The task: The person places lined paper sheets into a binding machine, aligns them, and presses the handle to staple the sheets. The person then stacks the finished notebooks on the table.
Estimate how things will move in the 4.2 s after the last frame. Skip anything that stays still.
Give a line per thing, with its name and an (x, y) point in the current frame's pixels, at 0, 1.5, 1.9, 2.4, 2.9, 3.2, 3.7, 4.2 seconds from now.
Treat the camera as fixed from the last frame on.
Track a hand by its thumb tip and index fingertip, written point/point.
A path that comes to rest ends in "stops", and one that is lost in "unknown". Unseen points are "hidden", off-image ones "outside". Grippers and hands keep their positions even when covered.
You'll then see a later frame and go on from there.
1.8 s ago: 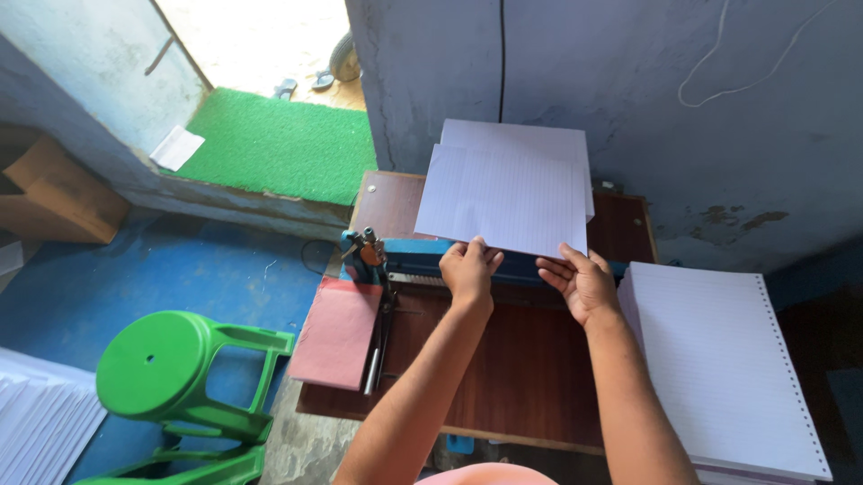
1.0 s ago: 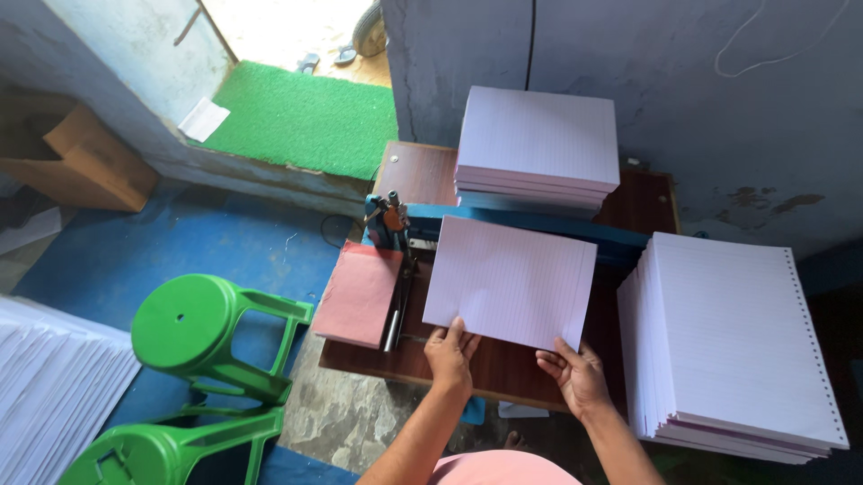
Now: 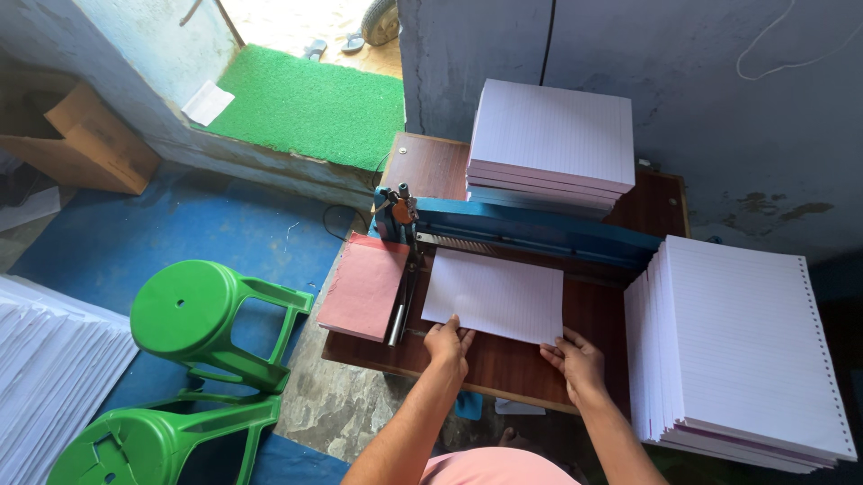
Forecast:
bunch of lined paper sheets: (494, 295) (489, 297) (490, 297) (488, 297) (487, 296) (485, 298) (484, 303) (527, 270)
left hand: (455, 310)/(459, 312) (449, 324)/(455, 324) (449, 323)/(456, 324) (448, 324)/(452, 324) (448, 321)/(453, 320) (463, 340)/(447, 322) (478, 338)/(491, 316) (474, 291)/(481, 274)
right hand: (559, 337)/(559, 328) (542, 330)/(552, 321) (543, 331)/(551, 321) (544, 332)/(550, 320) (545, 327)/(547, 322) (540, 329)/(538, 328) (547, 345)/(544, 342) (551, 314)/(557, 294)

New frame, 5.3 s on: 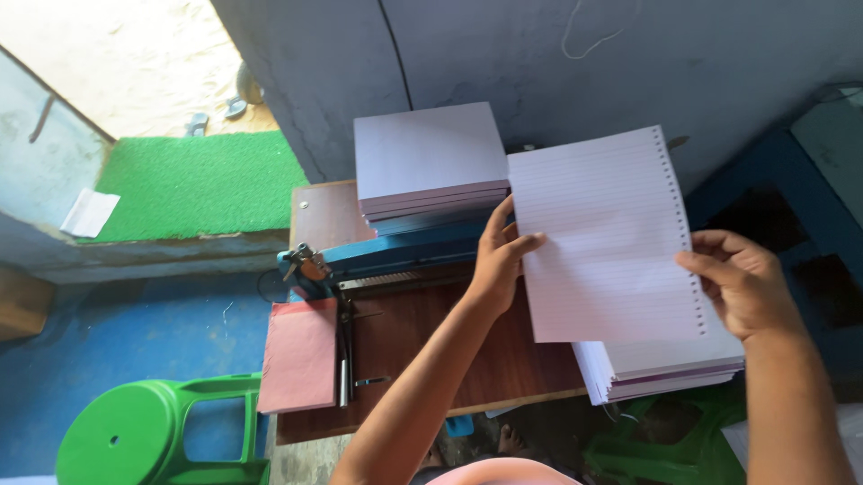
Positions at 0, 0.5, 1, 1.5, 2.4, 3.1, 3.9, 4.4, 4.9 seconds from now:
bunch of lined paper sheets: (604, 238) (650, 277) (660, 280) (658, 280) (641, 281) stops
left hand: (542, 241)/(517, 197) (563, 264)/(550, 244) (577, 272)/(556, 248) (576, 273)/(550, 250) (603, 271)/(550, 259) (462, 234)/(460, 225) (445, 239)/(444, 231) (458, 204)/(460, 197) (410, 178)/(418, 184)
right hand: (683, 258)/(684, 243) (694, 295)/(698, 285) (708, 299)/(715, 290) (703, 304)/(715, 295) (666, 280)/(701, 268) (498, 191)/(496, 174) (492, 181)/(490, 178) (494, 172)/(492, 170) (493, 183)/(494, 180)

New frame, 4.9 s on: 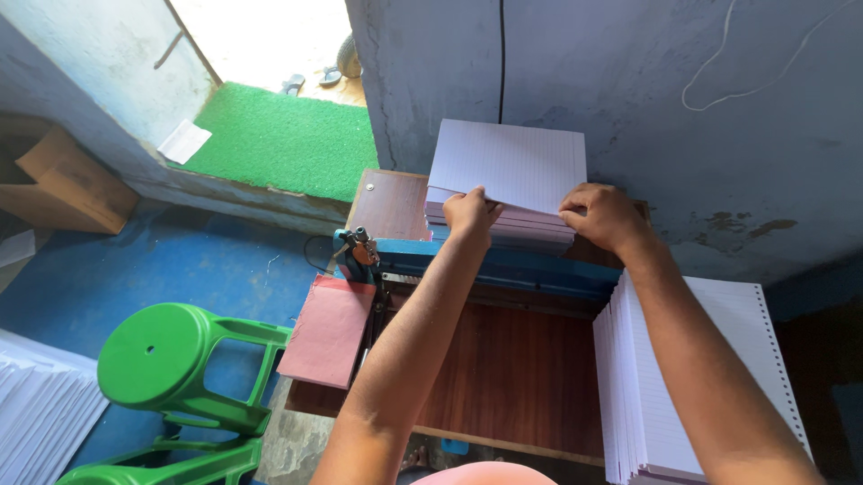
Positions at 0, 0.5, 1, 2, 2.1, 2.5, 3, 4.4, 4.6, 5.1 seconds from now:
bunch of lined paper sheets: (508, 164) (508, 173) (492, 239) (466, 334) (467, 333) (460, 326) stops
left hand: (478, 188)/(484, 195) (474, 203)/(482, 209) (452, 282)/(460, 283) (439, 362)/(446, 369) (440, 358)/(447, 363) (436, 346)/(443, 351) (439, 344)/(446, 351) (432, 351)/(444, 354) stops
right hand: (561, 214)/(563, 211) (558, 222)/(549, 242) (548, 296)/(543, 294) (520, 372)/(519, 375) (521, 368)/(519, 370) (512, 353)/(511, 356) (530, 358)/(528, 355) stops

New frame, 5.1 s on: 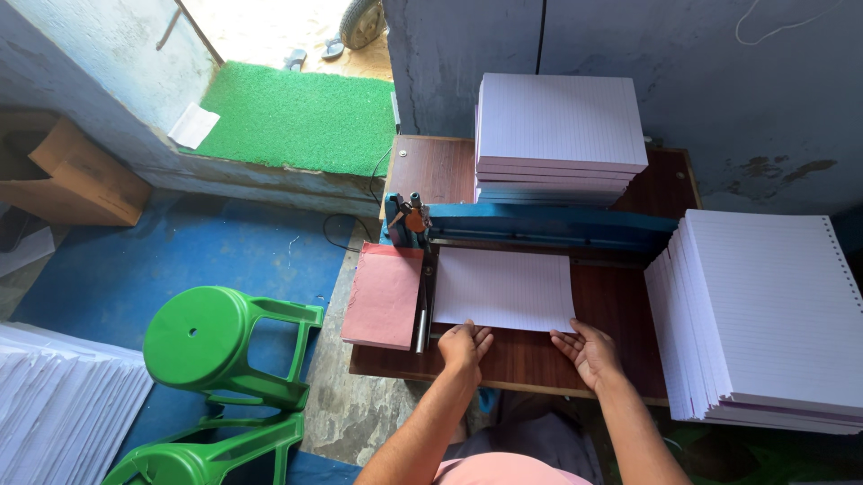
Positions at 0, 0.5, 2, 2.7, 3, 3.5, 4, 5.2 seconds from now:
bunch of lined paper sheets: (504, 288) (503, 293) (571, 259) (766, 294) (797, 302) (797, 307) (788, 308) (817, 301)
left hand: (468, 317)/(477, 319) (465, 322)/(475, 324) (496, 260)/(502, 248) (655, 288)/(645, 271) (685, 298)/(666, 283) (660, 285)/(652, 285) (667, 300)/(638, 300) (605, 244)/(577, 240)
right hand: (571, 316)/(566, 320) (559, 324)/(561, 324) (580, 293)/(577, 285) (766, 324)/(766, 313) (790, 336)/(795, 328) (776, 340)/(805, 325) (778, 337)/(806, 335) (682, 205)/(692, 172)

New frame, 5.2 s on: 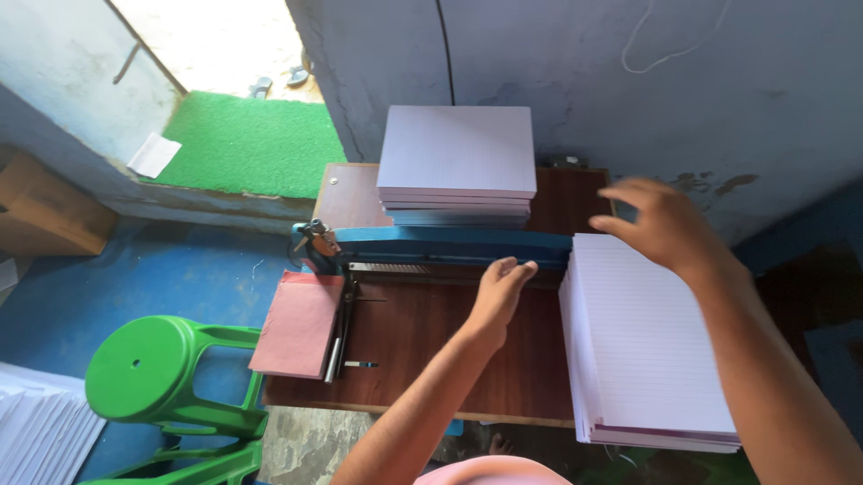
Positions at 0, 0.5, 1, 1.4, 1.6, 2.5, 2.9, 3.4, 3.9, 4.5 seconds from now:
bunch of lined paper sheets: (457, 147) (457, 147) (457, 141) (458, 136) (459, 139) (446, 201) (442, 269) (449, 336) (445, 324) (437, 312)
left hand: (531, 263)/(514, 259) (483, 256)/(478, 253) (477, 255)/(479, 254) (468, 175)/(476, 189) (437, 152)/(447, 163) (418, 232)/(428, 231) (410, 304)/(418, 301) (421, 363)/(436, 365) (420, 349)/(433, 348) (414, 328)/(425, 328)
right hand: (597, 225)/(607, 192) (520, 197)/(519, 180) (528, 183)/(526, 176) (529, 180)/(528, 177) (527, 182)/(525, 176) (538, 240)/(561, 240) (525, 313)/(518, 313) (524, 366)/(519, 370) (519, 352)/(514, 355) (508, 330)/(508, 332)

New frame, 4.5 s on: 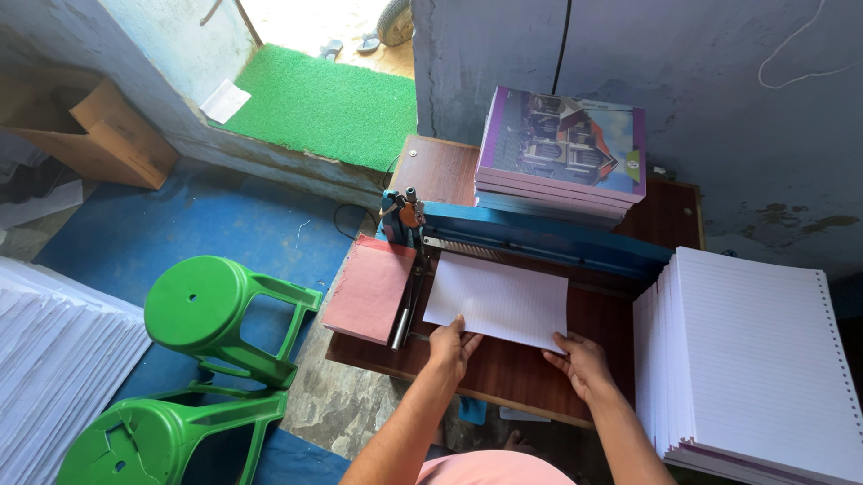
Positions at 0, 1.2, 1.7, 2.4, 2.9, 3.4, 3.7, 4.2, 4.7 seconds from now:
bunch of lined paper sheets: (498, 300) (492, 301) (494, 301) (497, 302) (496, 303) (493, 303) (492, 302) (488, 313) (485, 322)
left hand: (459, 312)/(468, 315) (466, 311)/(460, 319) (465, 319)/(460, 327) (466, 324)/(460, 333) (464, 324)/(458, 336) (458, 328)/(460, 331) (456, 323)/(462, 325) (444, 345)/(450, 347) (480, 382)/(476, 358)
right hand: (553, 331)/(551, 333) (553, 309)/(557, 308) (550, 311)/(558, 306) (551, 316)/(559, 308) (551, 322)/(557, 307) (549, 322)/(556, 308) (549, 325)/(554, 308) (547, 350)/(544, 344) (543, 363)/(538, 355)

